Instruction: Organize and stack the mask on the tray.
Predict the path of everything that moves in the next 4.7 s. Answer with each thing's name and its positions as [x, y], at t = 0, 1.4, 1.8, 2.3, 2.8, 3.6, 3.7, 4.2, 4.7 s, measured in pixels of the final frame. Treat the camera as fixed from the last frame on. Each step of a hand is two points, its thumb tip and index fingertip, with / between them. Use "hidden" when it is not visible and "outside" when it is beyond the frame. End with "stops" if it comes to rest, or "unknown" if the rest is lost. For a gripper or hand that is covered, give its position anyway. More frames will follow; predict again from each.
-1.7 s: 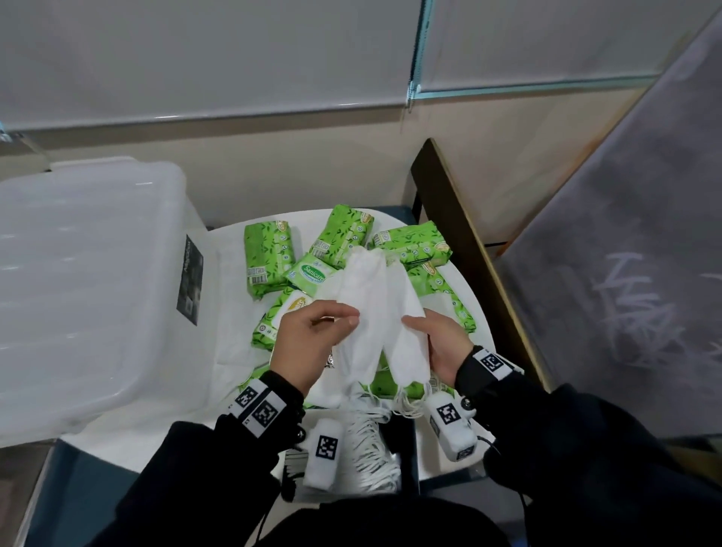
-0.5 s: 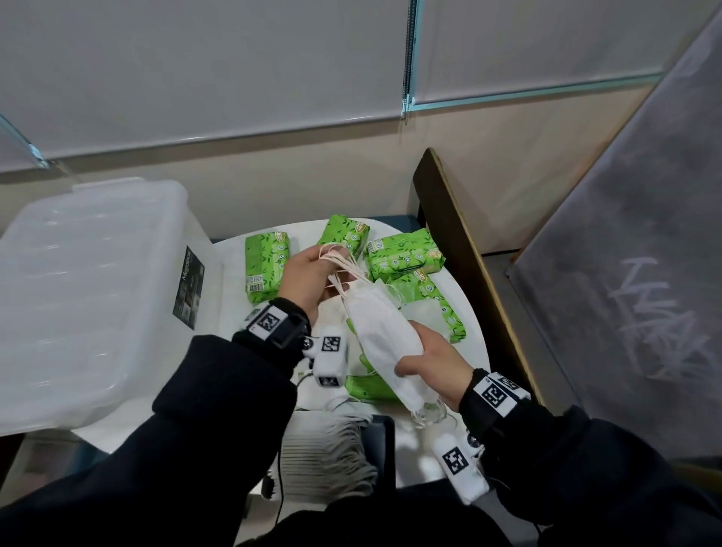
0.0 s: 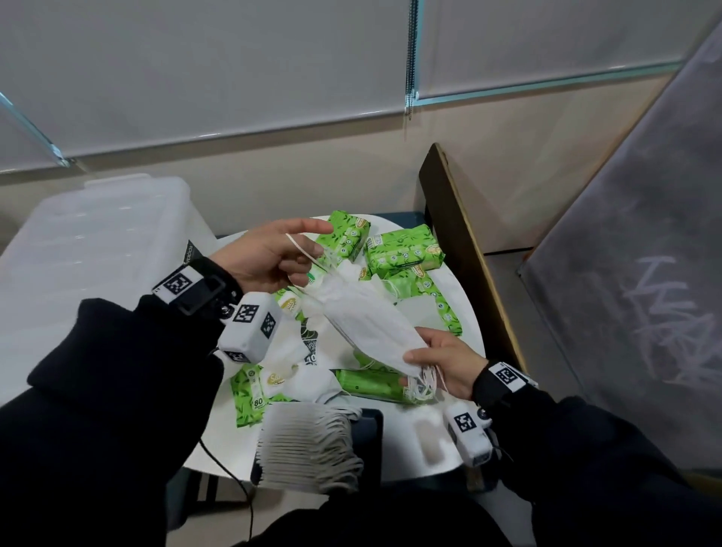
bunch of long white masks: [370, 323] [360, 326] [364, 366] stops
long white mask: [344, 276] [344, 276] [344, 276] [329, 277] [313, 271] [353, 340] [358, 339] [374, 338] [356, 355]
left hand: [317, 253]/[328, 232] [255, 308]/[244, 305] [287, 361]/[284, 348] [326, 319]/[335, 285] [291, 258]/[296, 263] [323, 337]/[321, 329] [329, 338]/[327, 330] [304, 338]/[298, 340] [277, 357]/[273, 363]
right hand: [400, 363]/[391, 346] [451, 331]/[452, 317] [437, 363]/[436, 350] [349, 271]/[354, 255] [336, 254]/[334, 246] [407, 335]/[418, 326] [389, 346]/[397, 318] [414, 336]/[416, 328] [444, 352]/[441, 353]

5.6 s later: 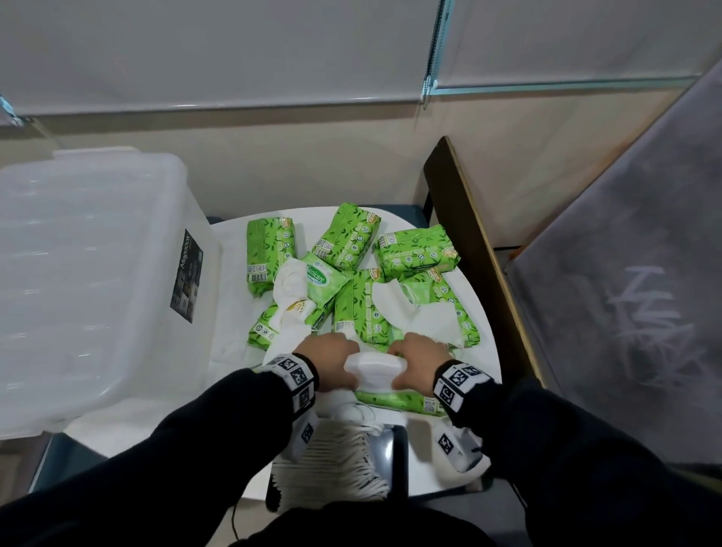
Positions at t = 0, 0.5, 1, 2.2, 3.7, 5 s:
bunch of long white masks: [375, 369] [383, 352] [406, 348] [408, 329] [329, 297] [247, 399]
left hand: [357, 381]/[355, 355] [378, 369]/[374, 335] [400, 362]/[397, 332] [420, 321]/[420, 297] [208, 331]/[215, 340] [246, 451]/[239, 414]
right hand: [394, 384]/[389, 354] [384, 363]/[391, 338] [449, 349]/[454, 342] [473, 324]/[451, 290] [353, 276]/[362, 259] [311, 545]/[310, 414]

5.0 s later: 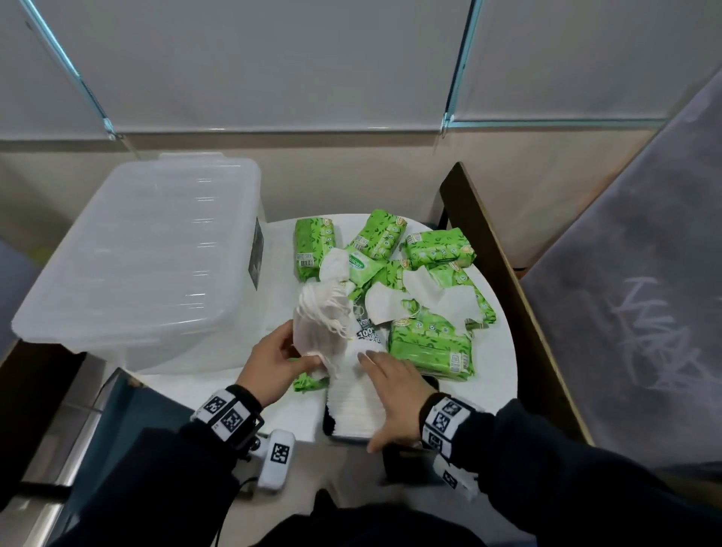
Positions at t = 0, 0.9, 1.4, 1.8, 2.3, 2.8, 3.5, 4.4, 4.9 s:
bunch of long white masks: [322, 327] [365, 373] [387, 362] [388, 373] [362, 375] [362, 375] [352, 375] [365, 380] [365, 380]
left hand: [321, 365]/[316, 337] [351, 387]/[357, 362] [374, 374]/[372, 353] [371, 363]/[378, 352] [325, 376]/[322, 369] [318, 378]/[322, 383] [333, 361]/[331, 381] [313, 344]/[310, 356] [326, 313]/[318, 302]
right hand: [366, 451]/[362, 353] [358, 438]/[356, 396] [360, 445]/[356, 385] [396, 380]/[395, 359] [405, 382]/[398, 374] [410, 371]/[411, 368] [363, 363]/[365, 392] [387, 366]/[392, 394] [384, 304]/[383, 296]

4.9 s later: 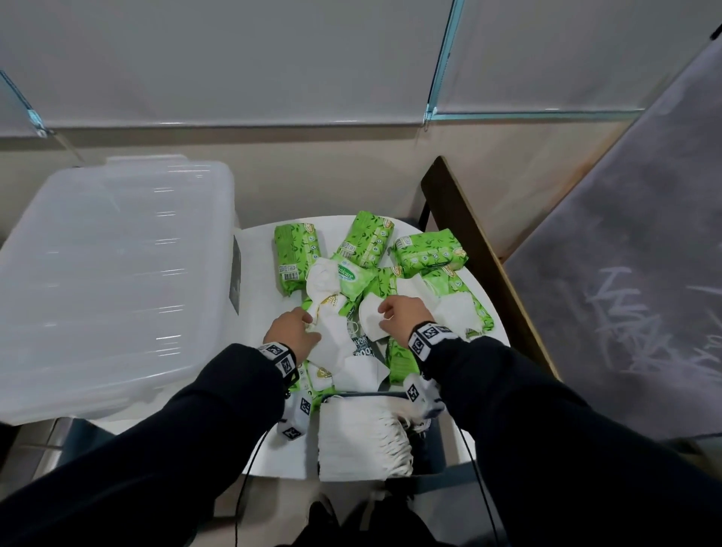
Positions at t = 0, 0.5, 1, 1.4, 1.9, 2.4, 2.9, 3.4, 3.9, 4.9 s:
white folded mask: [331, 336] [328, 331] [375, 292] [447, 309] [460, 333] [449, 334] [448, 340] [444, 352] stops
white folded mask: [373, 317] [374, 313] [405, 292] [449, 306] [460, 331] [449, 333] [449, 339] [445, 351] stops
white folded mask: [361, 373] [361, 373] [361, 373] [361, 373] [361, 373] [361, 373] [361, 373] [361, 373] [361, 373] [361, 353]
white folded mask: [457, 312] [457, 312] [457, 312] [457, 312] [457, 312] [457, 312] [457, 312] [457, 312] [460, 313] [443, 323]
left hand: [318, 336]/[308, 322] [317, 327]/[311, 330] [375, 296]/[371, 295] [434, 303]/[430, 286] [435, 322]/[440, 317] [424, 322]/[424, 320] [427, 332]/[419, 333] [406, 355]/[401, 349] [364, 360]/[359, 346] [356, 315]/[353, 309]
right hand: [383, 323]/[380, 313] [367, 332]/[379, 302] [422, 294]/[418, 286] [452, 317]/[443, 303] [468, 326]/[467, 326] [457, 329]/[457, 327] [454, 338]/[453, 339] [457, 354]/[458, 353] [452, 301]/[450, 281] [457, 323]/[459, 321]

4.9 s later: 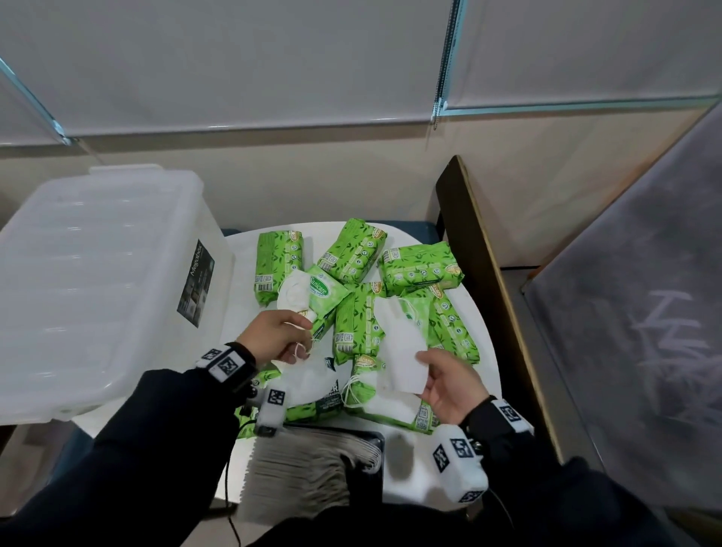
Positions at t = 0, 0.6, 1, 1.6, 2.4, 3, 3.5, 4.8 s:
white folded mask: [307, 381] [338, 318] [350, 330] [353, 358] [399, 368] [391, 381] [386, 386] [397, 391]
white folded mask: [405, 355] [377, 335] [369, 328] [358, 356] [403, 369] [394, 383] [389, 387] [400, 391]
left hand: [305, 339]/[306, 331] [321, 243]/[328, 226] [292, 309]/[298, 301] [313, 339]/[309, 337] [389, 353]/[380, 351] [384, 344]/[374, 357] [376, 345]/[369, 353] [363, 390]/[359, 377]
right hand: [415, 358]/[419, 357] [381, 344]/[382, 339] [375, 316]/[355, 316] [367, 357]/[358, 345] [408, 356]/[416, 343] [412, 366]/[415, 357] [405, 366]/[406, 364] [418, 389]/[422, 388]

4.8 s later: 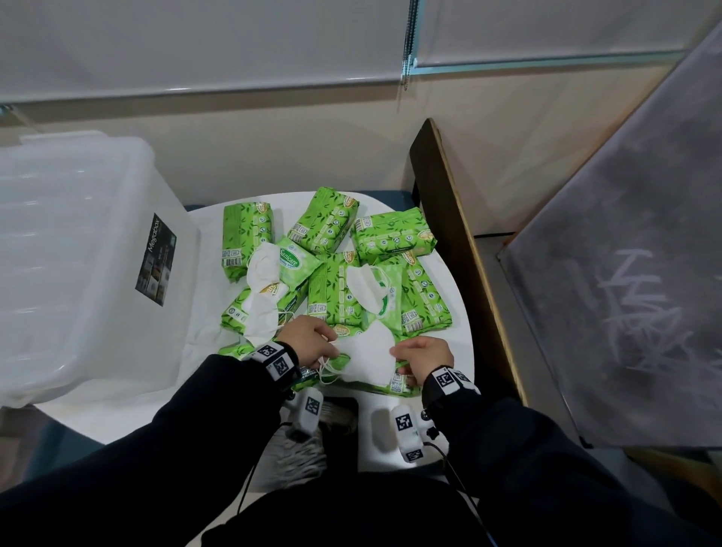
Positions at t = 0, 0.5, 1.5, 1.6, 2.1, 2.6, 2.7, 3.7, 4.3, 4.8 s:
white folded mask: [368, 355] [367, 355] [368, 358] [367, 358] [369, 364] [330, 351] [330, 351] [330, 351] hidden hidden
white folded mask: [370, 355] [369, 355] [370, 358] [369, 358] [370, 364] [331, 350] [331, 350] [331, 350] hidden hidden
white folded mask: [264, 265] [264, 265] [264, 265] [264, 265] [264, 265] [260, 261] [261, 262] [296, 322] [367, 359] [387, 362]
white folded mask: [364, 288] [364, 288] [364, 288] [364, 288] [364, 288] [350, 274] [347, 274] [324, 286] [371, 363] [396, 371]
left hand: [337, 357]/[333, 345] [334, 348]/[329, 347] [334, 357]/[322, 344] [339, 350]/[326, 335] [367, 359]/[379, 337] [255, 271]/[250, 273] [248, 269]/[240, 276] [294, 288]/[300, 285] [352, 343]/[346, 334] [377, 338]/[368, 338]
right hand: [391, 354]/[395, 352] [394, 356]/[398, 355] [394, 359]/[401, 356] [393, 351]/[403, 353] [387, 342]/[389, 338] [337, 302]/[357, 285] [336, 300]/[353, 290] [338, 274]/[333, 279] [386, 351]/[375, 343] [404, 370]/[408, 344]

